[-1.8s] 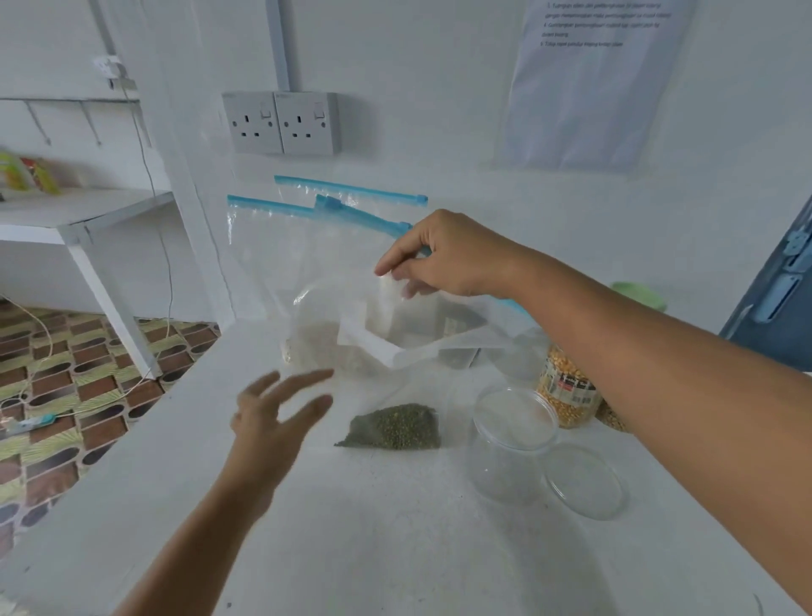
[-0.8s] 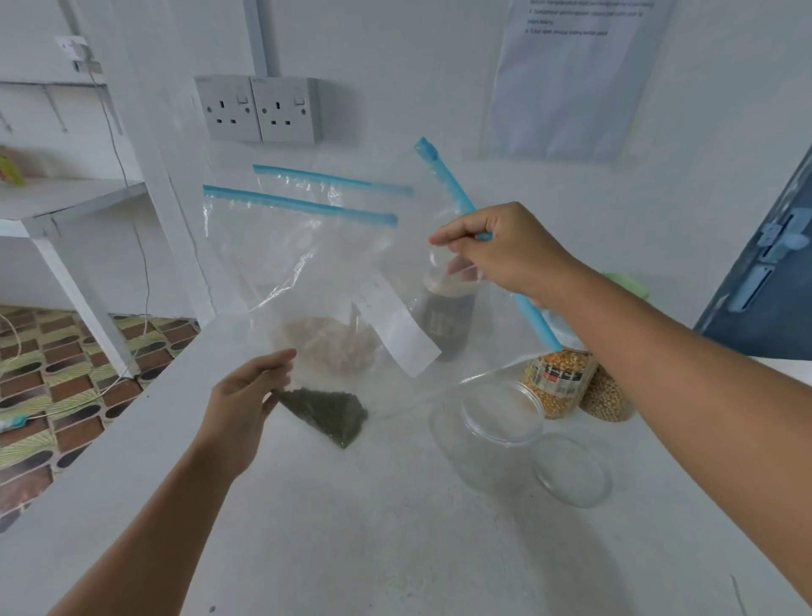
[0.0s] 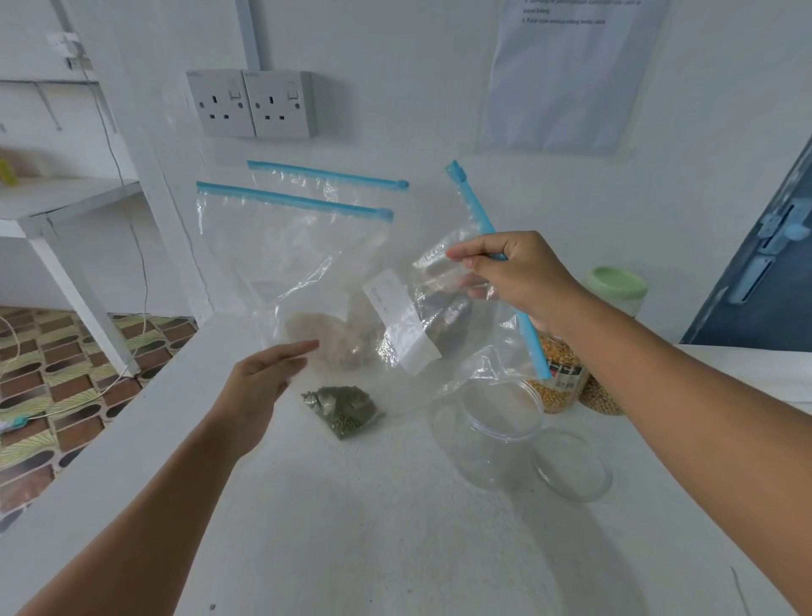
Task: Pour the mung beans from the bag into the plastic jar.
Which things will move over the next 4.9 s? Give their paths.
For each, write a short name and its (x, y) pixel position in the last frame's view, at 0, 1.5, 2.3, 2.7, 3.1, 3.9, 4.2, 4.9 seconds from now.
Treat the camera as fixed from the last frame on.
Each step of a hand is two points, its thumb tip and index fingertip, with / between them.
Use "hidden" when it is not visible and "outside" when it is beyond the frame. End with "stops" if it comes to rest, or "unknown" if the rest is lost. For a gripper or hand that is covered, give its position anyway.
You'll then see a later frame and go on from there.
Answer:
clear zip bag with blue slider (mung bean bag): (400, 311) (400, 273) (403, 279) (399, 273) (404, 267) (405, 266) (406, 270) (414, 256)
left hand: (300, 367)/(314, 347) (267, 272)/(276, 252) (273, 244)/(278, 224) (266, 232)/(272, 210) (272, 217)/(277, 195) (275, 212)/(278, 190) (281, 227)/(280, 192) (296, 189)/(295, 149)
right hand: (468, 261)/(450, 252) (515, 265)/(502, 248) (521, 281)/(516, 262) (514, 291)/(505, 271) (515, 296)/(508, 276) (514, 300)/(509, 279) (513, 304)/(510, 280) (521, 307)/(518, 282)

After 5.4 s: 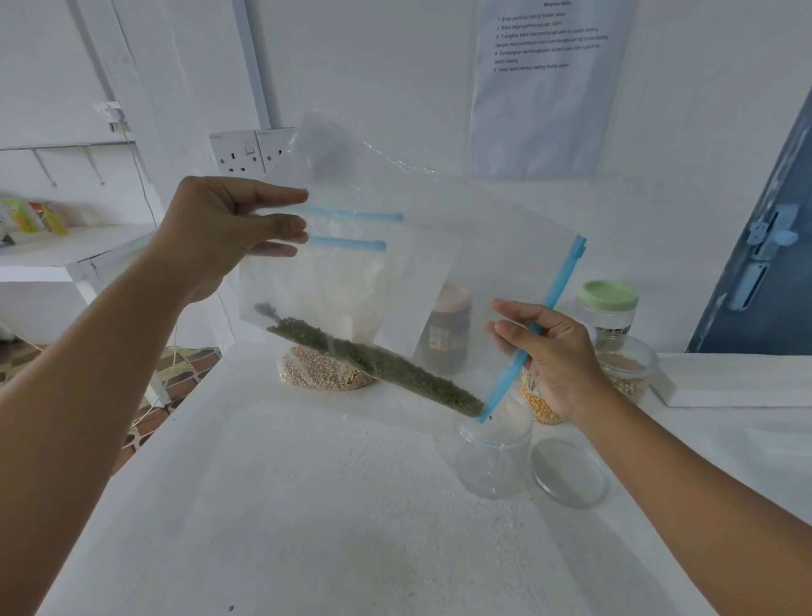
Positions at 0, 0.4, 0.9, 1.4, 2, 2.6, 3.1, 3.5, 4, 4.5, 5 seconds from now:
clear zip bag with blue slider (mung bean bag): (403, 279) (406, 280) (401, 270) (402, 266) (402, 267) (405, 272) (405, 266) (407, 269) (409, 263) (412, 259) (412, 257)
left hand: (298, 225)/(296, 190) (300, 227)/(299, 193) (295, 210)/(294, 175) (303, 204)/(303, 170) (302, 204)/(303, 170) (306, 208)/(308, 174) (303, 197)/(307, 161) (308, 200)/(312, 166) (314, 194)/(317, 157) (320, 188)/(321, 150) (319, 189)/(321, 151)

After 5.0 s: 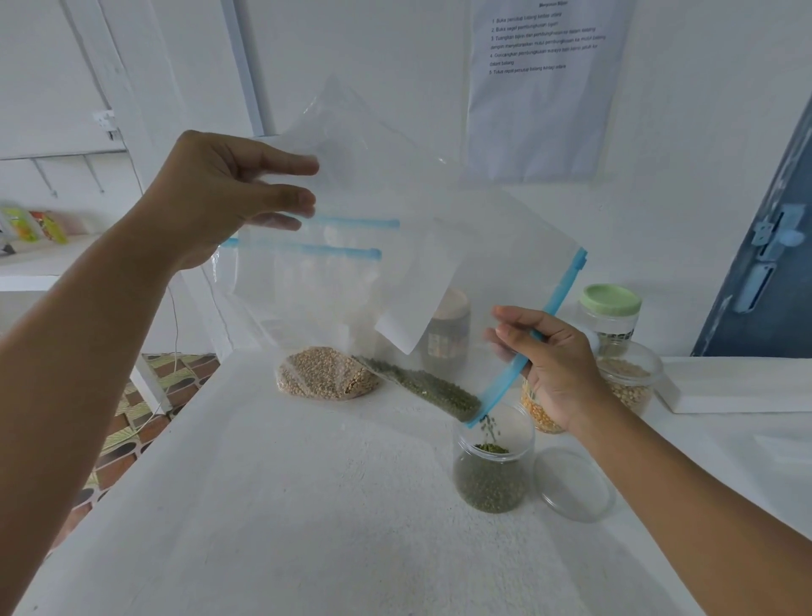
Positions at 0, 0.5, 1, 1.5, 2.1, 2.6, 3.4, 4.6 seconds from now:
clear zip bag with blue slider (mung bean bag): (406, 267) (412, 266) (412, 268) (414, 270) (412, 287) (420, 303) (435, 292) (471, 305)
left hand: (308, 200)/(311, 159) (315, 198)/(318, 160) (320, 197)/(322, 159) (328, 202)/(329, 162) (321, 231)/(324, 206) (400, 374)/(405, 362) (405, 356)/(418, 340) (439, 375)/(449, 355)
right hand: (501, 332)/(499, 313) (505, 331)/(503, 312) (507, 333)/(504, 314) (509, 337)/(507, 319) (494, 345)/(490, 327) (488, 345)/(485, 327) (512, 356)/(506, 335) (522, 371)/(520, 350)

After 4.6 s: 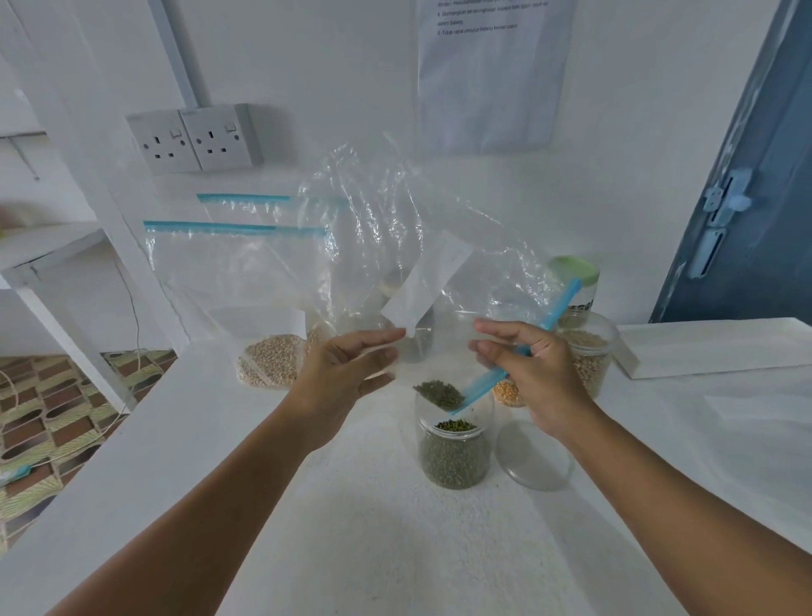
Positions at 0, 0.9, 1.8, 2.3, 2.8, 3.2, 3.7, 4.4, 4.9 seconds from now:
clear zip bag with blue slider (mung bean bag): (425, 282) (434, 286) (445, 312) (448, 317) (453, 314) (453, 312) (451, 310) (452, 309) (456, 314)
left hand: (394, 356)/(403, 336) (419, 355)/(424, 333) (429, 371)/(442, 343) (437, 372)/(447, 343) (448, 382)/(460, 339) (448, 381)/(459, 338) (448, 379)/(455, 332) (447, 381)/(456, 329) (427, 354)/(433, 321)
right hand: (479, 347)/(478, 326) (481, 361)/(486, 326) (476, 368)/(489, 328) (477, 372)/(490, 330) (479, 371)/(494, 330) (471, 371)/(492, 330) (472, 367)/(491, 328) (472, 367)/(489, 329) (507, 340)/(500, 319)

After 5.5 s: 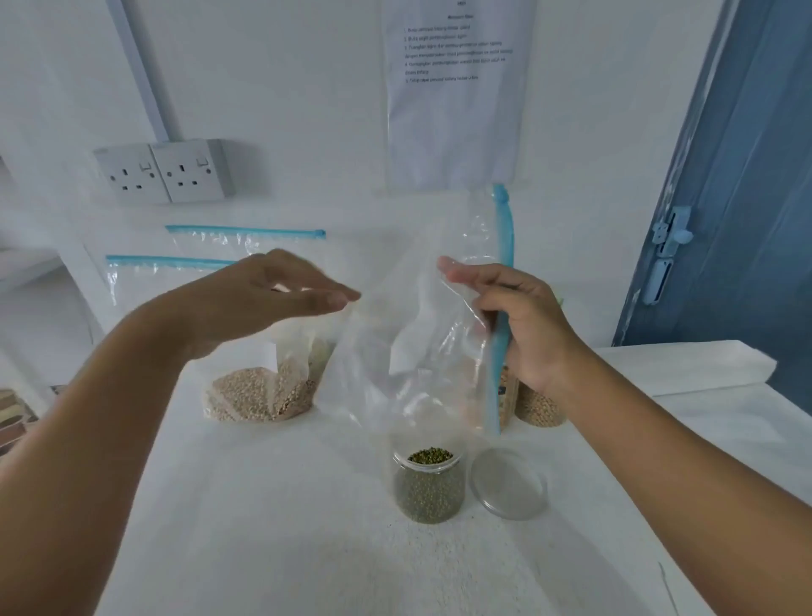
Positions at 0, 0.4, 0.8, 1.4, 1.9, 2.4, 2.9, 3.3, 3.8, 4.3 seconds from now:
clear zip bag with blue slider (mung bean bag): (421, 324) (401, 398) (369, 374) (494, 404) (742, 436) (779, 462) (784, 490) (778, 500) (808, 495) (758, 472)
long white cardboard box: (685, 368) (685, 368) (685, 368) (685, 368) (685, 368) (685, 368) (685, 368) (685, 368) (687, 358) (686, 346)
left hand: (343, 301)/(362, 292) (385, 293)/(389, 290) (348, 265)/(364, 251) (447, 256)/(462, 240) (671, 301)/(660, 305) (678, 346)/(678, 330) (675, 423)/(671, 403) (655, 384)/(635, 370) (661, 363)/(672, 350) (659, 349)/(674, 336)
right hand: (476, 309)/(451, 282) (499, 313)/(466, 314) (495, 306)/(485, 281) (612, 334)/(597, 309) outside/(789, 331) outside/(805, 351) (800, 418)/(775, 402) (801, 429)/(777, 416) (802, 413)/(775, 400) (764, 399)/(748, 387)

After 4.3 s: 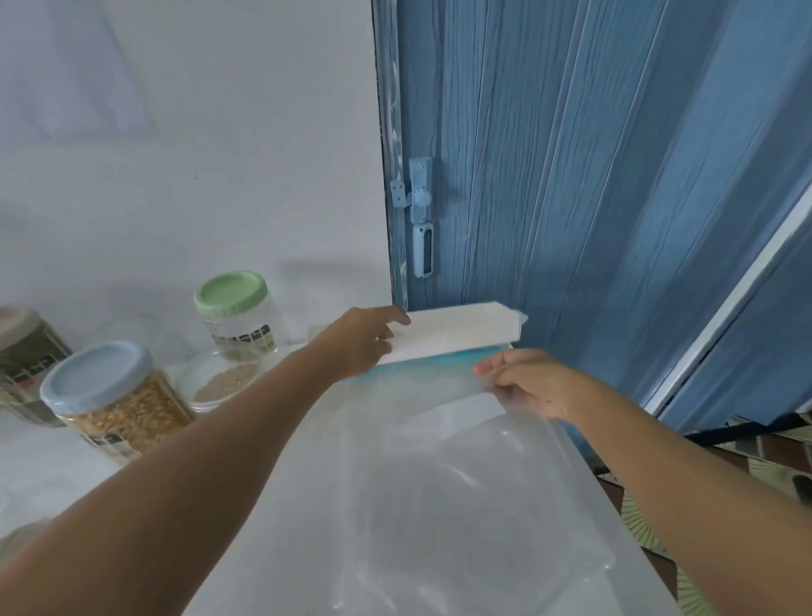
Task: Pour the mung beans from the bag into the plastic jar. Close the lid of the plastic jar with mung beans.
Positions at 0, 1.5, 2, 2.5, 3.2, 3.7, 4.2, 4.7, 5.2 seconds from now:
clear zip bag with blue slider (mung bean bag): (457, 483) (437, 495) stops
clear round plastic jar lid: (129, 556) (129, 556) (129, 556) (129, 556) outside outside outside outside outside
long white cardboard box: (425, 333) (423, 353) stops
left hand: (383, 343)/(405, 323) (445, 576)/(427, 456) (348, 441)/(343, 425) outside outside outside outside outside outside
right hand: (496, 388)/(478, 377) (447, 503)/(463, 433) (402, 459)/(413, 422) outside/(177, 503) outside outside outside outside/(33, 459) outside/(50, 460)

